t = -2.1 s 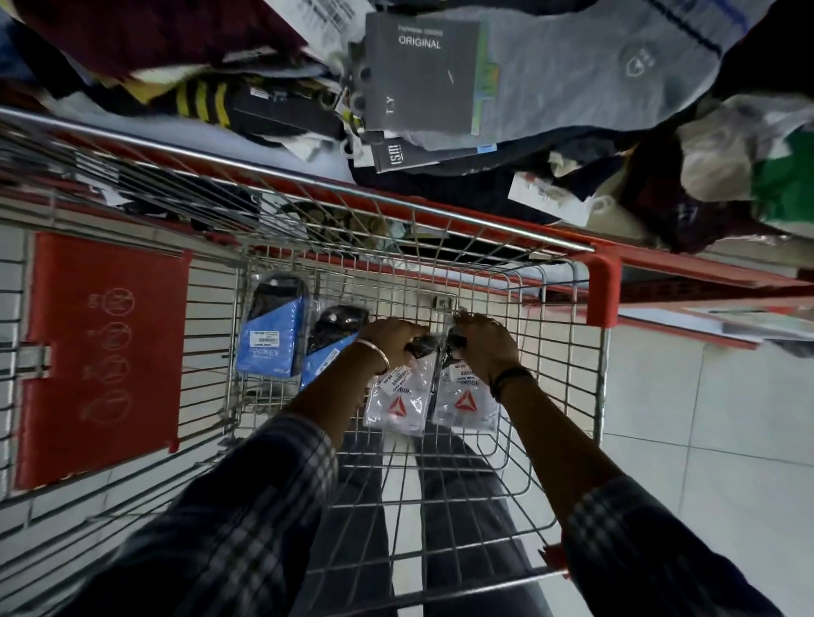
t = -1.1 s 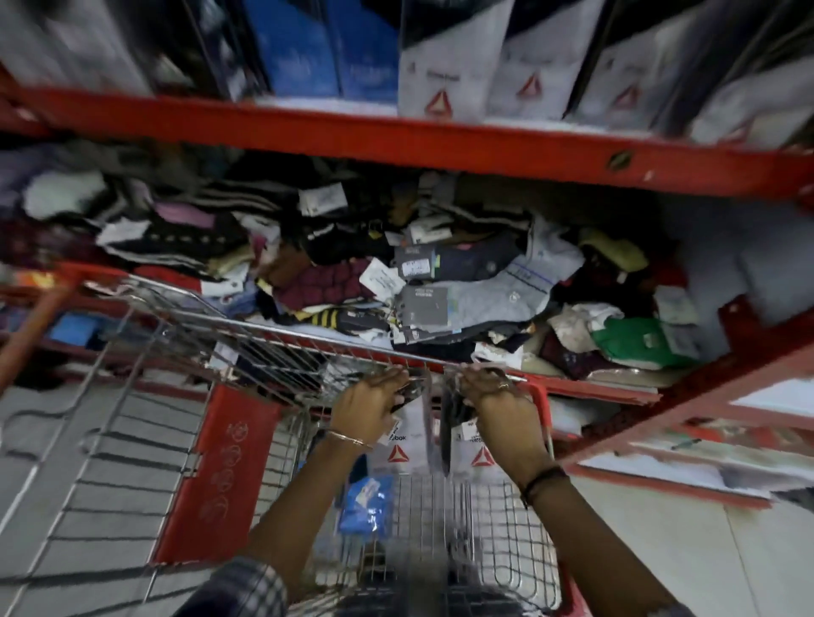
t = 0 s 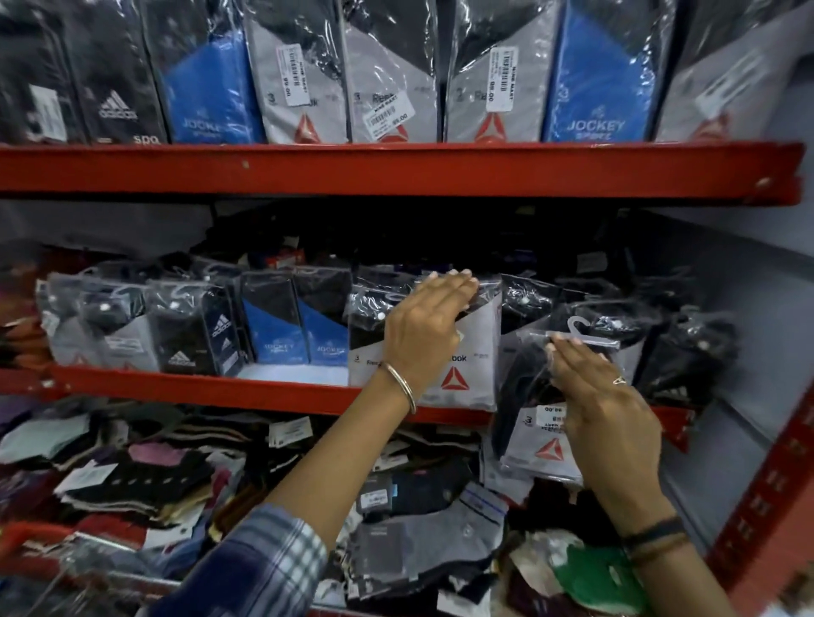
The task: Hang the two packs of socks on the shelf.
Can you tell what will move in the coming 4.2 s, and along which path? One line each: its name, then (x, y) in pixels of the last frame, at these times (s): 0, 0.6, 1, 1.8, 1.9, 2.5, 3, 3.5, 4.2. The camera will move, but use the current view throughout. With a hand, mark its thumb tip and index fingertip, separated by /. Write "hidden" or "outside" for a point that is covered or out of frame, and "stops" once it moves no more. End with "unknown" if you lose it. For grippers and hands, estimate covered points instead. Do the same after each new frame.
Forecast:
grey and black Reebok sock pack: (549, 407) (538, 360) (538, 349) (525, 341) (525, 342) (528, 346) (535, 352) stops
left hand: (440, 314)/(470, 282) (450, 324)/(471, 289) (518, 398)/(492, 303) (463, 375)/(481, 310) (453, 382)/(470, 312) (478, 372)/(463, 306) (404, 358)/(367, 324) (401, 369)/(386, 325) (303, 598)/(313, 578)
right hand: (578, 396)/(553, 352) (555, 328)/(533, 300) (551, 309)/(524, 285) (522, 320)/(522, 292) (513, 339)/(523, 295) (516, 367)/(512, 314) (457, 398)/(450, 349) (456, 400)/(448, 350) outside/(352, 572)

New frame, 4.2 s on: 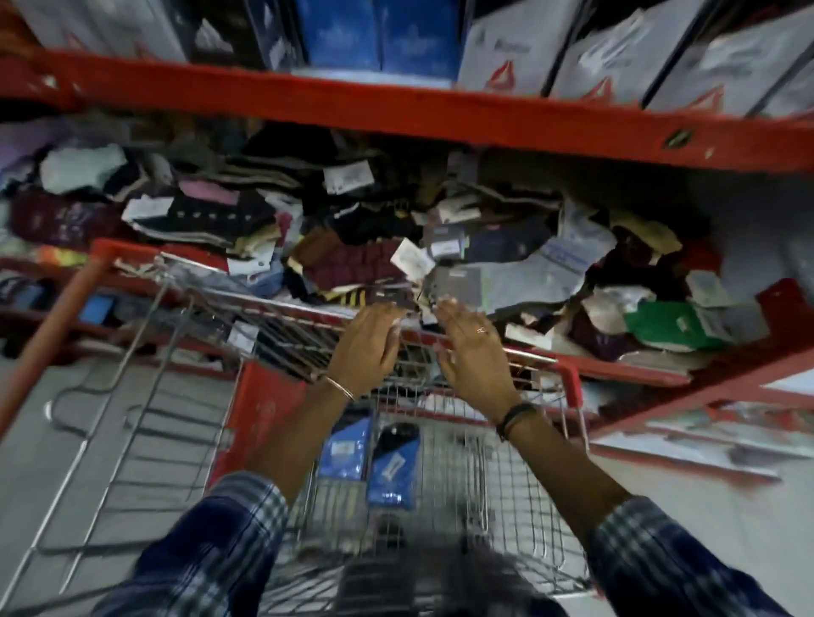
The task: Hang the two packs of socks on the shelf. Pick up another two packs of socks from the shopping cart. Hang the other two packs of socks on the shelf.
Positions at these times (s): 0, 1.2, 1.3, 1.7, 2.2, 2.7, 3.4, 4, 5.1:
blue and black Jockey sock pack: (346, 443) (348, 445) (348, 444) (350, 412) (307, 306) outside outside outside outside
blue and black Jockey sock pack: (393, 464) (406, 467) (411, 466) (411, 440) (406, 332) (399, 79) outside outside outside
left hand: (396, 323)/(401, 310) (370, 440)/(357, 413) (371, 441)/(357, 412) (375, 421)/(350, 376) (347, 310)/(299, 260) (305, 26)/outside (341, 2)/outside (342, 71)/outside (528, 89)/outside
right hand: (439, 342)/(437, 308) (385, 459)/(408, 424) (392, 459)/(407, 427) (393, 441)/(412, 407) (381, 339)/(424, 303) (355, 91)/(442, 50) outside (365, 71)/(396, 4) (541, 92)/(585, 9)

